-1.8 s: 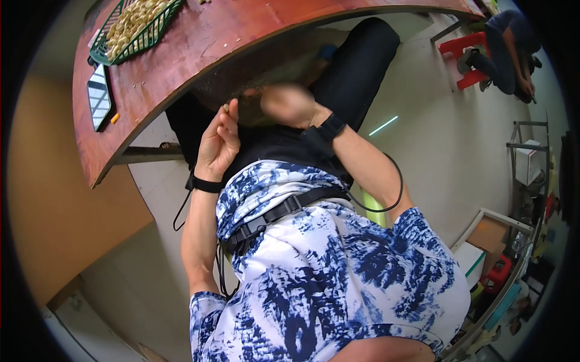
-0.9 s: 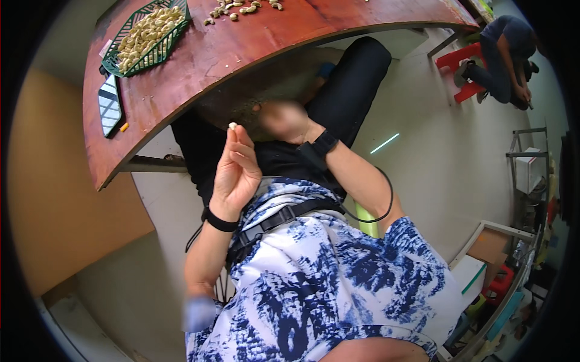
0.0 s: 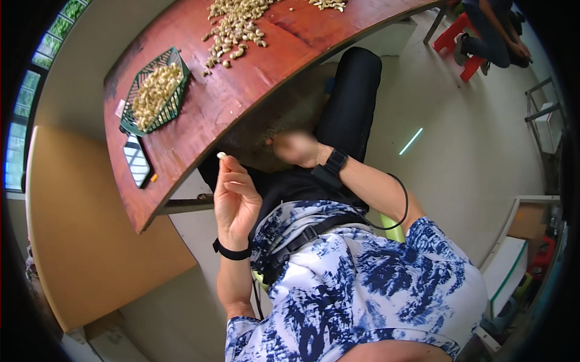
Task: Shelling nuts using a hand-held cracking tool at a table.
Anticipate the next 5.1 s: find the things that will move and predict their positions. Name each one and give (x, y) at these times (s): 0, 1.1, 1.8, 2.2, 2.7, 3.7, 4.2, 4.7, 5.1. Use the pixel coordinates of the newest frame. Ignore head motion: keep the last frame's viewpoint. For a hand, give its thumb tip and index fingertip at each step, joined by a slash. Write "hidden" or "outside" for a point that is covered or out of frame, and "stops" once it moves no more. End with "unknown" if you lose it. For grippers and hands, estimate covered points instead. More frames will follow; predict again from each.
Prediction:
small wooden-handled knife: hidden hidden hidden hidden hidden hidden (299, 136) (291, 133) (284, 130)
cashew nut: hidden hidden hidden hidden (242, 47) (256, 163) (265, 167) (251, 154) (257, 154)
left hand: (221, 162)/(223, 155) (188, 47)/(181, 41) (226, 47)/(229, 42) (239, 42)/(234, 30) (243, 51)/(240, 47) (253, 170)/(262, 160) (258, 168)/(268, 162) (245, 161)/(252, 155) (249, 158)/(252, 154)
right hand: (277, 133)/(268, 143) (281, 136)/(273, 146) (277, 135)/(269, 144) (275, 135)/(267, 145) (273, 136)/(266, 146) (276, 133)/(268, 145) (290, 125)/(282, 127) (290, 110)/(283, 114) (280, 121)/(269, 133)

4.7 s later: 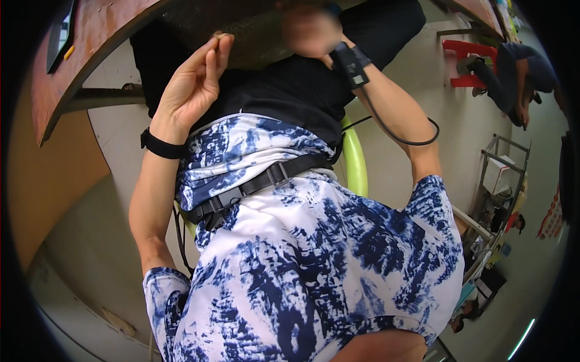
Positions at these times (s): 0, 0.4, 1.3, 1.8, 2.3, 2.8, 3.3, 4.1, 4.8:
small wooden-handled knife: (282, 30) (276, 23) (262, 55) (263, 52) (262, 60) (267, 43) (271, 42) (272, 38) (269, 44)
cashew nut: (220, 35) (229, 37) (235, 53) (239, 54) (232, 56) (227, 49) (218, 47) (217, 49) (215, 43)
left hand: (207, 43)/(222, 36) (214, 40)/(223, 35) (224, 55)/(231, 53) (228, 55)/(235, 51) (220, 58)/(228, 55) (217, 51)/(226, 47) (205, 47)/(215, 44) stops
right hand: (291, 7)/(280, 7) (276, 11)/(253, 19) (256, 44)/(228, 49) (259, 41)/(229, 49) (257, 48)/(229, 54) (263, 32)/(232, 41) (268, 28)/(236, 35) (269, 24)/(236, 33) (267, 27)/(240, 42)

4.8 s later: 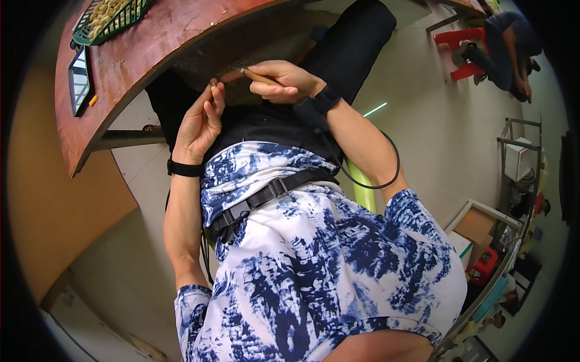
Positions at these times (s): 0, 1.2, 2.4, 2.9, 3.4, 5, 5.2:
small wooden-handled knife: (259, 78) (259, 92) (248, 91) (249, 85) (244, 77) (241, 78) (240, 80)
cashew nut: (214, 82) (235, 85) (225, 86) (224, 86) (164, 58) hidden hidden
left hand: (205, 89)/(215, 81) (227, 90)/(235, 83) (216, 90)/(224, 86) (215, 90)/(224, 86) (158, 68)/(167, 56) outside outside
right hand: (254, 63)/(234, 80) (252, 82)/(228, 85) (243, 81)/(221, 81) (244, 74)/(224, 72) (238, 66)/(229, 81) (239, 71)/(231, 86) (238, 72)/(229, 87)

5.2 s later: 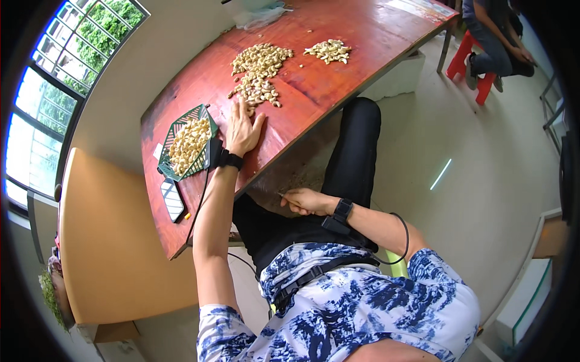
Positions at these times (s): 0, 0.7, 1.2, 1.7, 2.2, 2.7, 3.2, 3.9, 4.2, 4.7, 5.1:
left hand: (264, 115)/(243, 98) (279, 111)/(277, 93) (274, 106)/(267, 96) (270, 103)/(268, 91) (267, 100)/(264, 89) (275, 106)/(274, 94) (273, 97)/(270, 91) (275, 100)/(268, 90) (280, 105)/(275, 100) (274, 107)/(272, 93) (270, 106)/(269, 99)

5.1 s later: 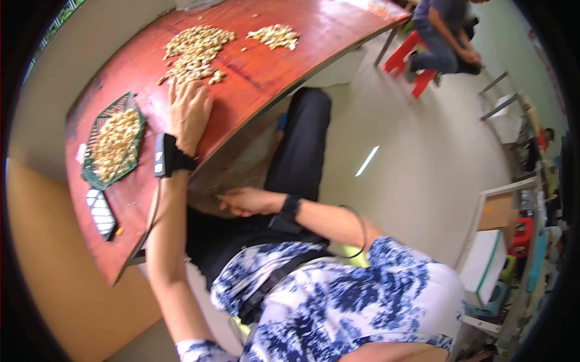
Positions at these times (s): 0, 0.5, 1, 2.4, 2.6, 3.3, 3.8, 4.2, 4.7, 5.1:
small wooden-handled knife: (227, 201) (227, 206) (226, 207) (228, 203) (227, 204) (231, 203) (237, 187) (239, 187) (242, 188) (244, 188)
cashew nut: hidden hidden hidden (226, 85) (226, 84) (236, 155) (251, 223) (220, 212) (217, 199) (222, 200)
left hand: (208, 96)/(208, 89) (202, 104)/(186, 96) (198, 104)/(193, 100) (220, 91)/(224, 79) (222, 88)/(223, 78) (254, 143)/(259, 132) (237, 225)/(242, 209) (216, 219)/(220, 211) (212, 207)/(215, 199) (217, 206)/(219, 200)
right hand: (225, 197)/(224, 209) (224, 200)/(223, 213) (223, 206)/(223, 218) (225, 201)/(225, 213) (226, 201)/(226, 213) (224, 198)/(227, 212) (231, 181)/(228, 189) (253, 165)/(251, 163) (248, 149)/(241, 153) (236, 181)/(229, 192)

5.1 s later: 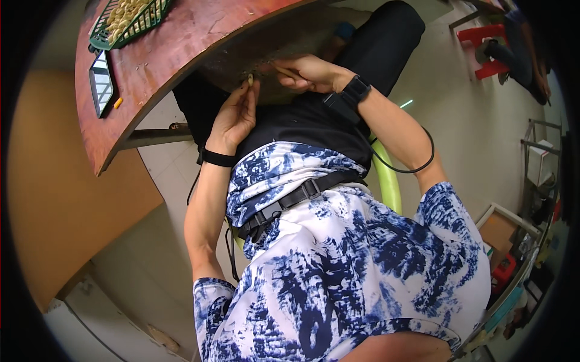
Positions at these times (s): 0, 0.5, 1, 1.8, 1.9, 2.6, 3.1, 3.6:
small wooden-handled knife: (285, 71) (279, 81) (284, 88) (282, 76) (280, 77) (271, 83) (280, 80) (281, 84)
cashew nut: (250, 80) (262, 77) (262, 77) (253, 82) (250, 82) (254, 79) (270, 86) (269, 98)
left hand: (243, 85)/(247, 79) (248, 85)/(254, 81) (251, 85)/(256, 82) (243, 86)/(249, 82) (242, 87)/(248, 81) (244, 86)/(248, 83) (259, 90)/(266, 86) (258, 99)/(265, 97)
right hand: (277, 59)/(263, 71) (274, 75)/(280, 95) (276, 77)/(266, 87) (273, 69)/(261, 79) (273, 67)/(260, 81) (268, 71)/(269, 91) (272, 67)/(262, 83) (270, 88)/(265, 97)

